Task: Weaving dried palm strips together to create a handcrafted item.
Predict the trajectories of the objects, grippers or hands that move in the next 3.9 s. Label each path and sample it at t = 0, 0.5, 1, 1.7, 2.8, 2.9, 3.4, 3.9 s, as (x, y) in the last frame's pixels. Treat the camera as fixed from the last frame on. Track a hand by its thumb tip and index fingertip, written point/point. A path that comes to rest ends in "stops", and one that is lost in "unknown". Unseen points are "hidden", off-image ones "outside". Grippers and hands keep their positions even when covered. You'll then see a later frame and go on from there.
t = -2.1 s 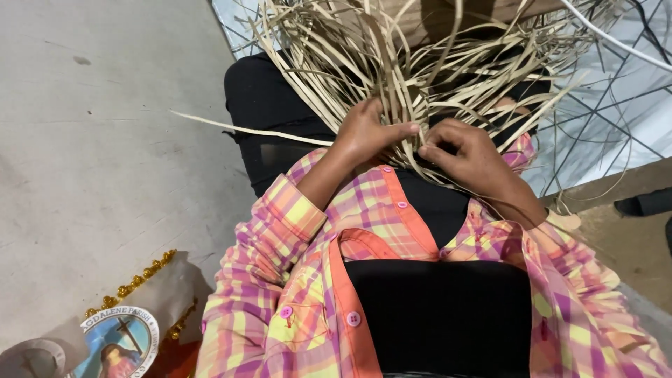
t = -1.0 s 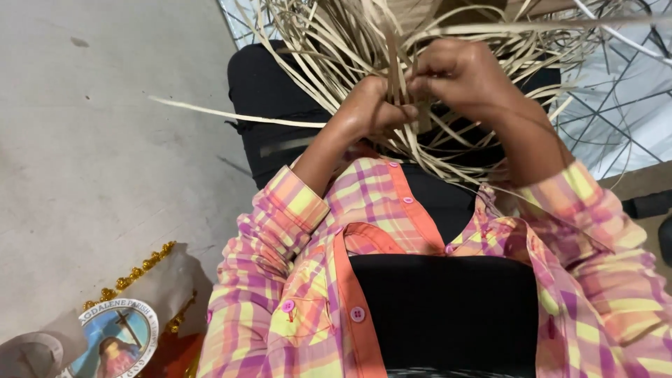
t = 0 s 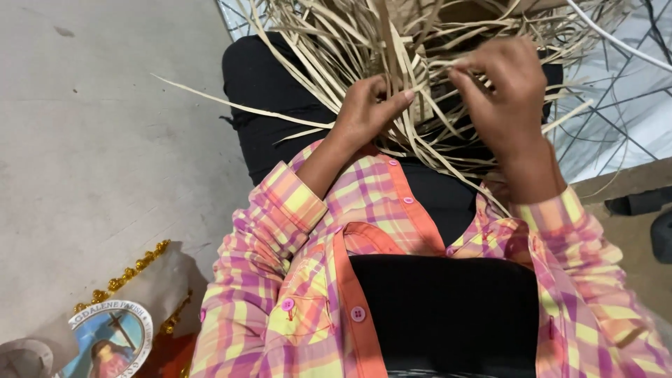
left hand: (411, 95)/(404, 100) (408, 102)/(406, 106) (413, 122)/(401, 108) (413, 122)/(407, 114) (392, 110)/(385, 112) (396, 111)/(391, 106) (419, 120)/(420, 116) (427, 126)/(413, 118)
right hand: (449, 73)/(459, 70) (421, 111)/(426, 97) (415, 81)/(418, 84) (426, 70)/(432, 62) (437, 92)/(434, 82) (433, 86)/(436, 83) (454, 88)/(443, 89) outside/(475, 13)

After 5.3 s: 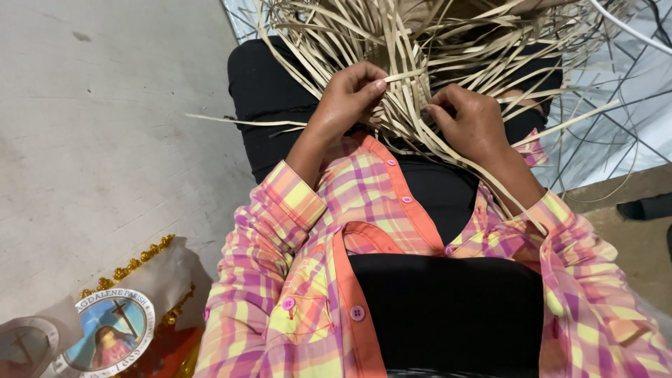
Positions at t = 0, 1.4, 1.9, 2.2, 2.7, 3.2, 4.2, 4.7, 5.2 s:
left hand: (385, 84)/(386, 86) (386, 95)/(392, 85) (385, 87)/(386, 82) (377, 90)/(381, 80) (376, 93)/(381, 84) (381, 106)/(382, 100) (386, 104)/(391, 97) (227, 59)/(244, 65) (385, 104)/(390, 91)
right hand: (433, 108)/(438, 106) (435, 108)/(437, 88) (434, 107)/(436, 90) (435, 108)/(436, 94) (436, 108)/(436, 99) (435, 107)/(437, 99) (427, 87)/(415, 21) (437, 86)/(431, 43) (443, 85)/(435, 73)

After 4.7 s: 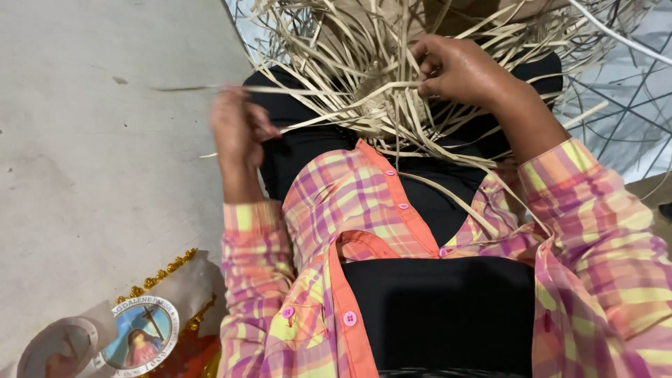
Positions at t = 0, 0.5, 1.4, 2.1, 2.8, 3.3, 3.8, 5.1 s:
partly woven bundle of dried palm strips: (388, 76) (393, 73) (393, 83) (391, 84) (386, 75) (375, 69) (368, 71) (380, 66)
left hand: (226, 91)/(243, 94) (373, 115)/(376, 103) (371, 124)/(371, 122) (370, 125)/(370, 122) (373, 106)/(378, 101) (377, 104)/(378, 99) (373, 108)/(380, 101) (377, 103)/(375, 96)
right hand: (424, 93)/(413, 54) (427, 91)/(418, 81) (424, 90)/(413, 90) (427, 99)/(409, 88) (420, 94)/(408, 80) (381, 85)/(382, 81) (368, 87)/(382, 85) (395, 107)/(397, 99)

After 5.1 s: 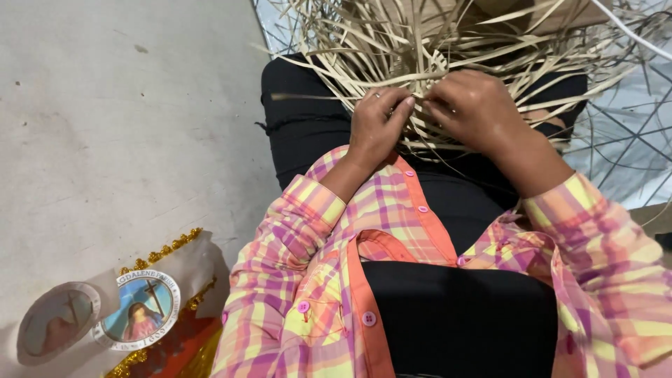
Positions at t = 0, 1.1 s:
right hand: (428, 108)/(433, 101) (421, 140)/(424, 138)

